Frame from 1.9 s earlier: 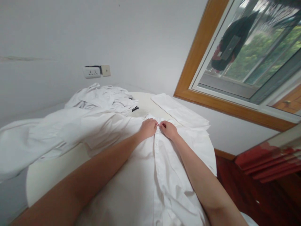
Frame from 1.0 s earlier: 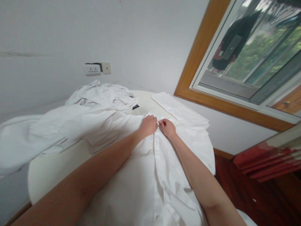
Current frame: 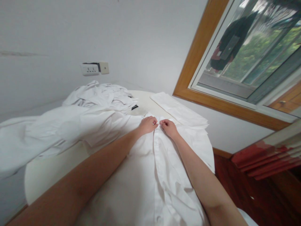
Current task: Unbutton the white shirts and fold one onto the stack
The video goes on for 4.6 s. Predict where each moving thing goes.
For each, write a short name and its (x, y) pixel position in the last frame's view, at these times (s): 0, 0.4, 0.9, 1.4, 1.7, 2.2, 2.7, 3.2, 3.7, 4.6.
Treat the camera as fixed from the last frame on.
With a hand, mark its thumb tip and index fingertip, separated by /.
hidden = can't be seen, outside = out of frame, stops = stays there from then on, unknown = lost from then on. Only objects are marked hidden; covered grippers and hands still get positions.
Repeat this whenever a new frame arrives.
white button-up shirt: (155, 168) (154, 166) (154, 168) (155, 168) (155, 169) (154, 169) (150, 169) (149, 169) (152, 169) (156, 152)
left hand: (157, 124)/(156, 124) (156, 124)/(156, 125) (156, 124)/(156, 123) (157, 124)/(157, 123) (156, 122)/(157, 123) (155, 122)/(156, 123) (156, 123)/(156, 123) (156, 123)/(157, 121) (147, 117)/(144, 115) (151, 97)/(150, 96)
right hand: (162, 123)/(160, 124) (162, 123)/(159, 124) (161, 123)/(159, 125) (161, 124)/(160, 123) (161, 125)/(160, 124) (161, 125)/(160, 124) (162, 125)/(160, 123) (162, 126)/(160, 124) (177, 119)/(176, 124) (176, 101)/(177, 101)

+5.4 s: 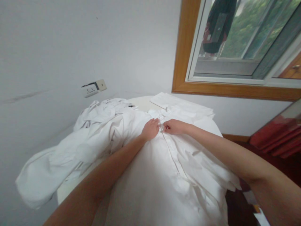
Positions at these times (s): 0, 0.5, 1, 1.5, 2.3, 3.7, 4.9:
left hand: (158, 125)/(160, 121) (158, 127)/(160, 122) (159, 126)/(161, 121) (161, 131)/(163, 126) (162, 134)/(165, 127) (164, 132)/(164, 131) (162, 129)/(162, 131)
right hand: (163, 131)/(165, 131) (166, 132)/(167, 133) (163, 138)/(165, 137) unknown

